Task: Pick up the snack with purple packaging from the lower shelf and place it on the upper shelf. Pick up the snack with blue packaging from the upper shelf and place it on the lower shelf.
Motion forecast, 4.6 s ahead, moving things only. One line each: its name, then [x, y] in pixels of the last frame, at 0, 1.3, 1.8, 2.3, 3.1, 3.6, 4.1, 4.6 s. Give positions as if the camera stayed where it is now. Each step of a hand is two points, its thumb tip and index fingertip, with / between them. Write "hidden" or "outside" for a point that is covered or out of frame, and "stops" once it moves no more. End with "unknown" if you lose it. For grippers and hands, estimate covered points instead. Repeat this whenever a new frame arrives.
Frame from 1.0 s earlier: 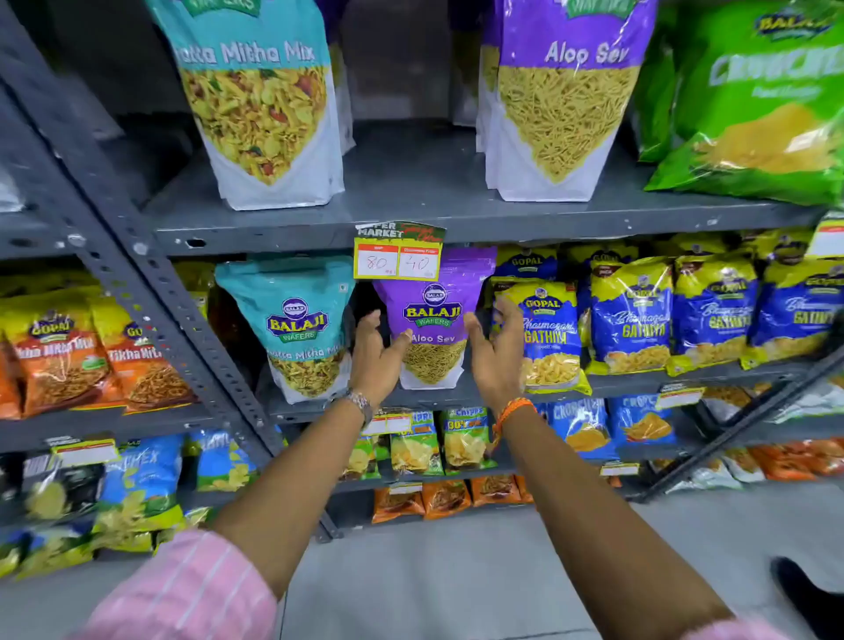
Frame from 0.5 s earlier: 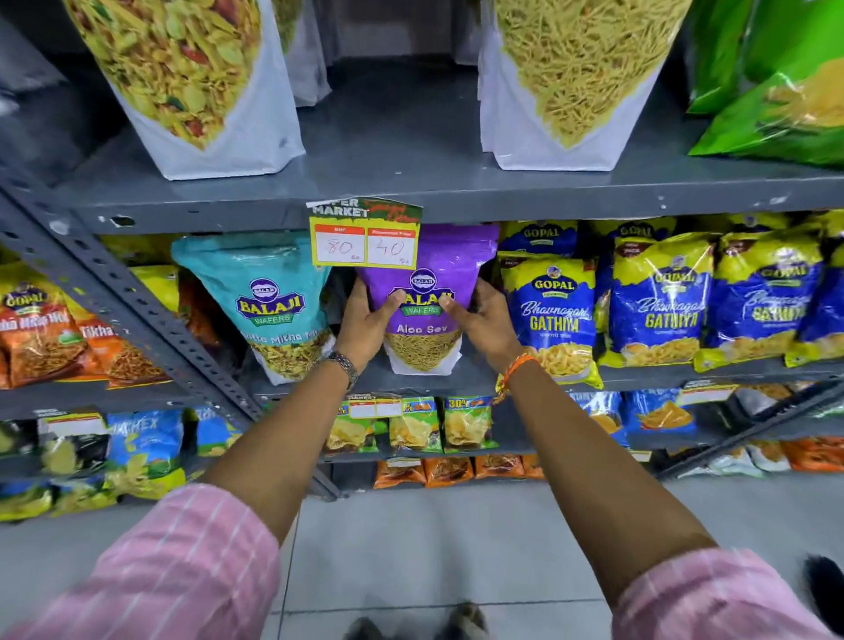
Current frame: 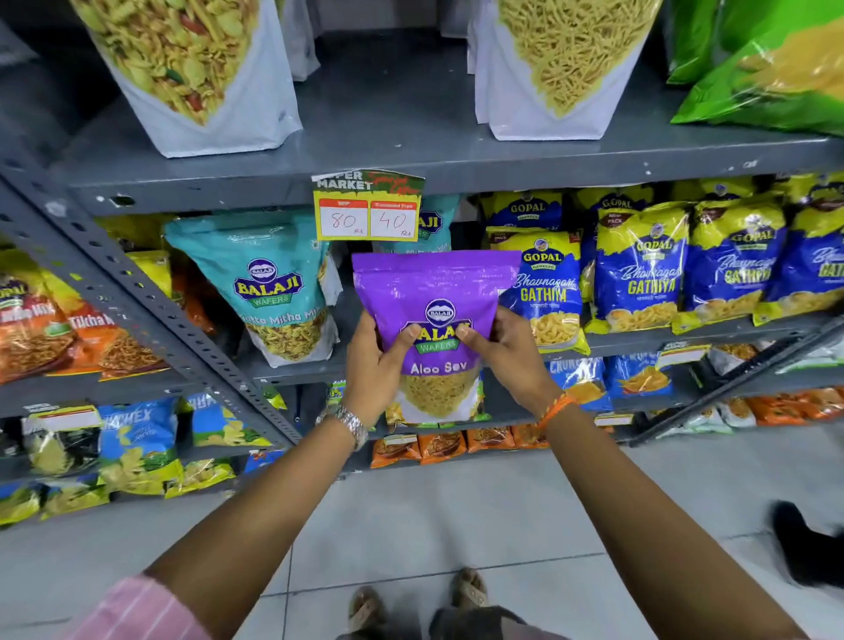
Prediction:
purple Balaji Aloo Sev pouch: [437, 335] outside outside stops
teal-blue Balaji Khatta Mitha Mix pouch: [182, 40] [182, 40] [182, 40] [182, 40] outside outside [361, 336] [420, 336]
left hand: [415, 320]/[395, 304] outside outside outside [109, 7]/outside outside [331, 417]/[292, 350] [407, 384]/[383, 354]
right hand: [459, 329]/[459, 313] outside outside outside [156, 25]/outside [102, 98]/outside [373, 415]/[390, 354] [431, 383]/[439, 350]

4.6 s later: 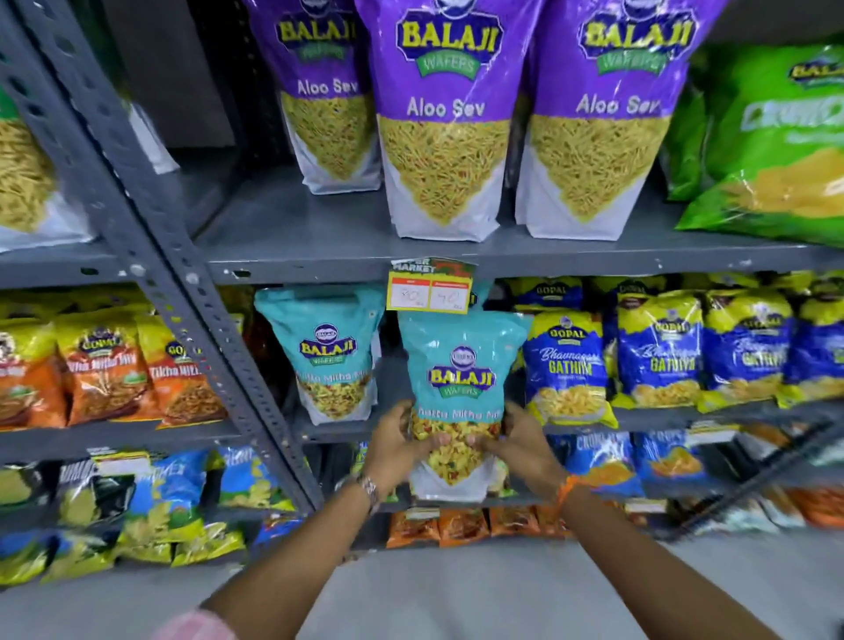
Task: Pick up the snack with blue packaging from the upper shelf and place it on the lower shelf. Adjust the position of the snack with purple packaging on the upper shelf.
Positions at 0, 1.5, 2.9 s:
purple Balaji Aloo Sev pouch: [446, 92] [446, 92] [309, 91]
teal-blue Balaji Khatta Mitha Mix pouch: [458, 400] [451, 352] [451, 352]
left hand: [447, 444]/[425, 415] [426, 385]/[405, 362] [309, 174]/[275, 144]
right hand: [469, 444]/[477, 413] [500, 359]/[529, 343] [333, 181]/[365, 149]

